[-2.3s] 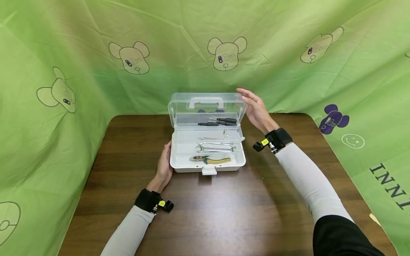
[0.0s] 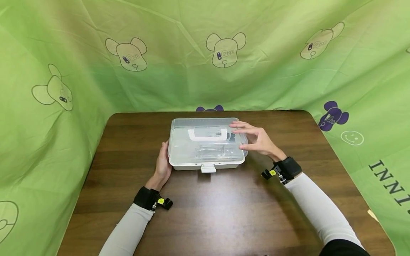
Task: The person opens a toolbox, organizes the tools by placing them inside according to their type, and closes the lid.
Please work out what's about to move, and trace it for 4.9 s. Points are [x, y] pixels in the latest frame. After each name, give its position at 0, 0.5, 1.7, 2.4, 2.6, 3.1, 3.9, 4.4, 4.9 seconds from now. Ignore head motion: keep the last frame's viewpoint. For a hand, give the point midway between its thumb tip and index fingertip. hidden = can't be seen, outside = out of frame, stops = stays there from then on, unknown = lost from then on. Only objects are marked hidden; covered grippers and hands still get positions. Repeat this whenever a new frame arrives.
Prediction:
right hand: [241, 141] [240, 150] [238, 181] [221, 176] [219, 173] [215, 170] [216, 167] [216, 165] [215, 163]

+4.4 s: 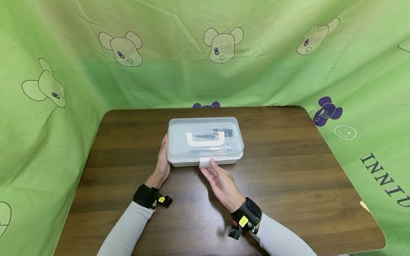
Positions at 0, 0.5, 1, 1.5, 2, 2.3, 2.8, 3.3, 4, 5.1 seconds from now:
right hand: [214, 161] [213, 160] [213, 159] [211, 158] [210, 157] [209, 158] [211, 158] [236, 162] [253, 144] [240, 136]

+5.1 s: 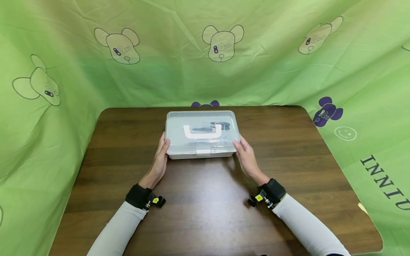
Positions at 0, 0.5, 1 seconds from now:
white plastic toolbox with clear hinged lid: [202, 134] [201, 126] hidden
left hand: [169, 135] [169, 125] unknown
right hand: [239, 136] [237, 126] unknown

